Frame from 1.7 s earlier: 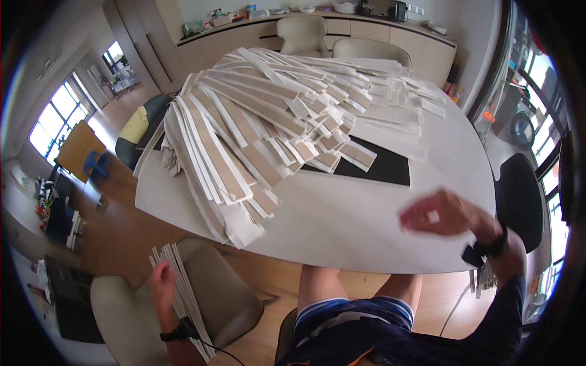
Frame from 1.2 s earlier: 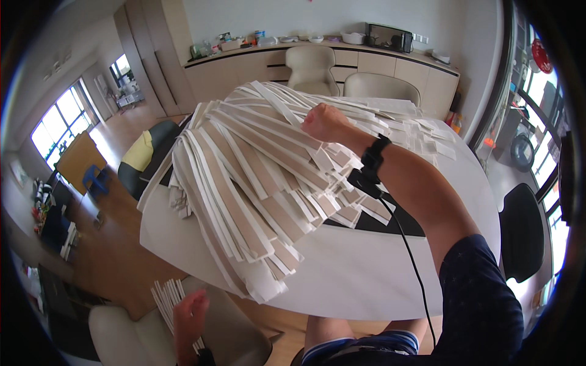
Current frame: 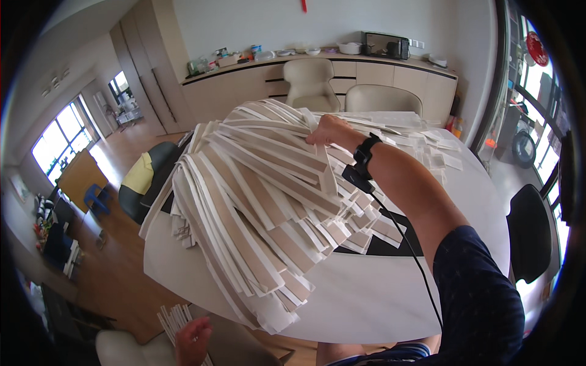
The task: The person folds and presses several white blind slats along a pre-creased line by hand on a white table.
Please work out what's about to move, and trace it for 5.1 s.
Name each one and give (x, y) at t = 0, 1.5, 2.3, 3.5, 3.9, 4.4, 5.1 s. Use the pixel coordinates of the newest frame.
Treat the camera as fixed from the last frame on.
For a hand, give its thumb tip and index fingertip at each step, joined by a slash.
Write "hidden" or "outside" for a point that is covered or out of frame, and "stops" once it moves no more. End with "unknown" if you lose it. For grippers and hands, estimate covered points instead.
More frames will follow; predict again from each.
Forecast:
white slat with beige center stripe: hidden (258, 192) (387, 228) (423, 273) (407, 292) (392, 291) (435, 288)
white slat with beige center stripe: hidden (254, 161) (390, 216) (468, 214) stops
left hand: (207, 328)/(206, 320) (268, 306)/(273, 291) (307, 301)/(317, 285) (350, 285)/(361, 278) (344, 317)/(355, 299) (264, 304)/(264, 291) (417, 285)/(421, 271)
right hand: (311, 138)/(323, 135) (306, 183)/(308, 178) (470, 232)/(464, 216) (466, 267)/(465, 258) (494, 293)/(495, 289) (481, 301)/(480, 292) (482, 282)/(483, 270)

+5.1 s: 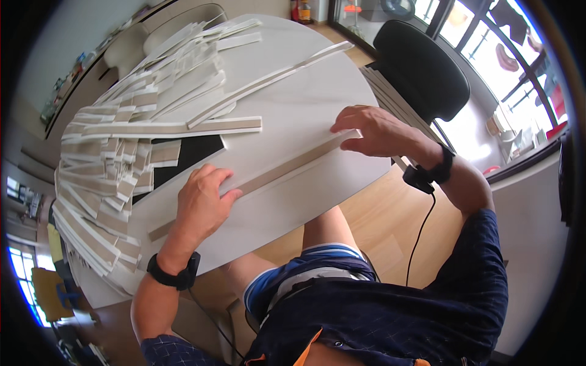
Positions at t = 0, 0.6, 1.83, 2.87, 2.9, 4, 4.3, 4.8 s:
white slat with beige center stripe: (261, 181) (257, 189) (267, 194) (254, 198) (253, 200) (254, 187) (254, 190) (260, 190)
left hand: (233, 189)/(228, 172) (237, 202)/(235, 187) (250, 202)/(247, 198) (241, 213)/(242, 217) (237, 215)/(238, 219) (208, 208)/(209, 199) (211, 208)/(208, 208) (208, 207)/(207, 213)
right hand: (344, 143)/(335, 129) (336, 152)/(324, 140) (341, 151)/(340, 149) (289, 209)/(274, 184) (281, 215)/(267, 188) (313, 165)/(312, 162) (312, 167)/(312, 165) (293, 201)/(280, 166)

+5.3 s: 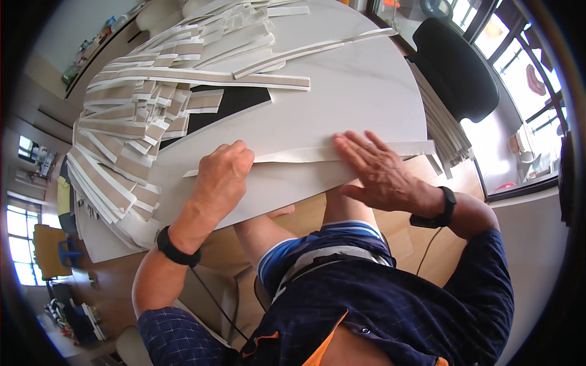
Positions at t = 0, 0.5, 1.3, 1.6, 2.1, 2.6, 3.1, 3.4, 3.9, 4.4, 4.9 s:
white slat with beige center stripe: (302, 156) (268, 151) (258, 160) (257, 162) (300, 150) (266, 157) (277, 154) (276, 141) (295, 162) (298, 161) (295, 157)
left hand: (239, 163)/(241, 168) (210, 169)/(210, 169) (215, 189)/(213, 169) (210, 189)/(209, 166) (198, 196)/(200, 173) (214, 207)/(197, 172) (204, 179)/(202, 166) (184, 182)/(185, 175) (230, 197)/(232, 182) (225, 188)/(227, 180) (223, 180)/(226, 173)
right hand: (344, 191)/(337, 139) (317, 142)/(308, 140) (279, 194)/(260, 148) (266, 205)/(257, 158) (417, 135)/(422, 115) (388, 148)/(389, 109) (404, 124)/(397, 113) (405, 111)/(402, 106) (399, 136)/(394, 130) (399, 131)/(394, 127) (393, 127)/(391, 120)

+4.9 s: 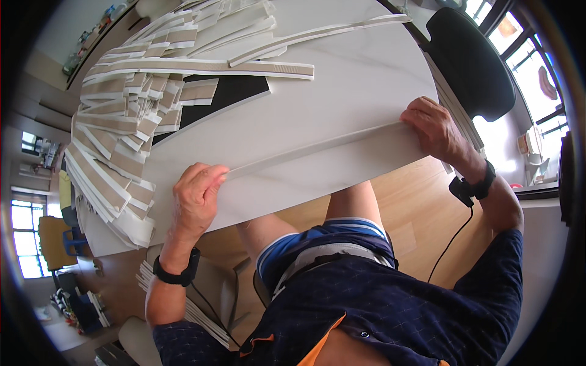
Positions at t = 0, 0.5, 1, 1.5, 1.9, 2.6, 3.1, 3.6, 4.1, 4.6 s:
white slat with beige center stripe: (298, 153) (301, 156) (306, 178) (306, 177) (309, 176) (311, 177) (330, 169) (307, 178) (294, 178) (295, 177)
left hand: (220, 176)/(223, 168) (222, 182)/(228, 170) (244, 223)/(222, 188) (242, 228)/(236, 200) (261, 228)/(255, 192) (296, 208)/(300, 174) (279, 208)/(287, 175) (279, 210)/(282, 175) (198, 232)/(186, 210) (259, 222)/(247, 185)
right hand: (407, 124)/(405, 116) (407, 127)/(404, 118) (404, 175)/(406, 135) (394, 188)/(393, 147) (377, 200)/(378, 153) (328, 219)/(319, 160) (396, 186)/(405, 136) (312, 220)/(301, 161) (340, 203)/(319, 159) (338, 204)/(318, 158)

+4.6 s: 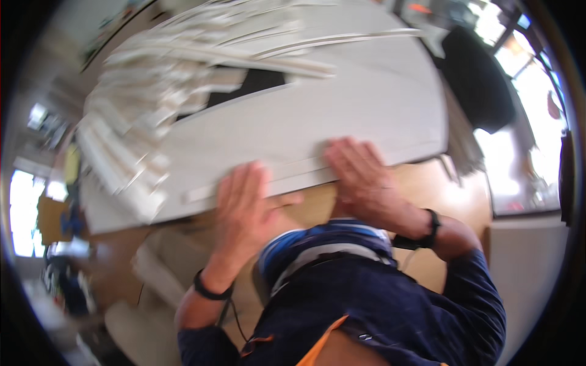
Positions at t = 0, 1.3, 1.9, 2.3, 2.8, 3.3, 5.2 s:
white slat with beige center stripe: (307, 167) (306, 218) (310, 233) (307, 237) (309, 236) (306, 236) (305, 148)
left hand: (268, 208)/(261, 169) (273, 241)/(275, 232) (327, 213)/(329, 199) (332, 205)/(331, 194) (340, 180)/(343, 172) (339, 183)/(336, 186) (260, 144)/(272, 120)
right hand: (345, 198)/(330, 150) (393, 184)/(380, 167) (364, 189)/(353, 198) (361, 191)/(348, 200) (354, 190)/(344, 203) (355, 192)/(344, 204) (411, 145)/(409, 147)

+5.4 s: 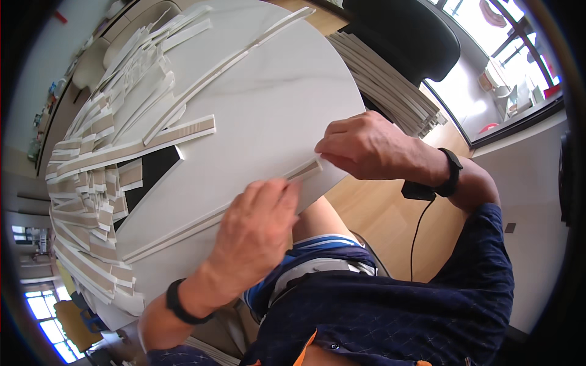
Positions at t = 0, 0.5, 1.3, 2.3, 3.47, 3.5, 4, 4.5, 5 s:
left hand: (286, 220)/(298, 184) (299, 214)/(305, 177) (301, 212)/(305, 175) (300, 210)/(302, 175) (287, 215)/(298, 170) (287, 216)/(298, 171) (285, 203)/(287, 180) (287, 210)/(293, 180) (288, 207)/(290, 182)
right hand: (331, 151)/(332, 149) (328, 160)/(331, 157) (315, 163)/(314, 157) (321, 178)/(313, 162) (327, 182)/(316, 172) (325, 185)/(315, 175) (323, 198)/(304, 176) (333, 189)/(322, 167) (315, 188)/(302, 176)

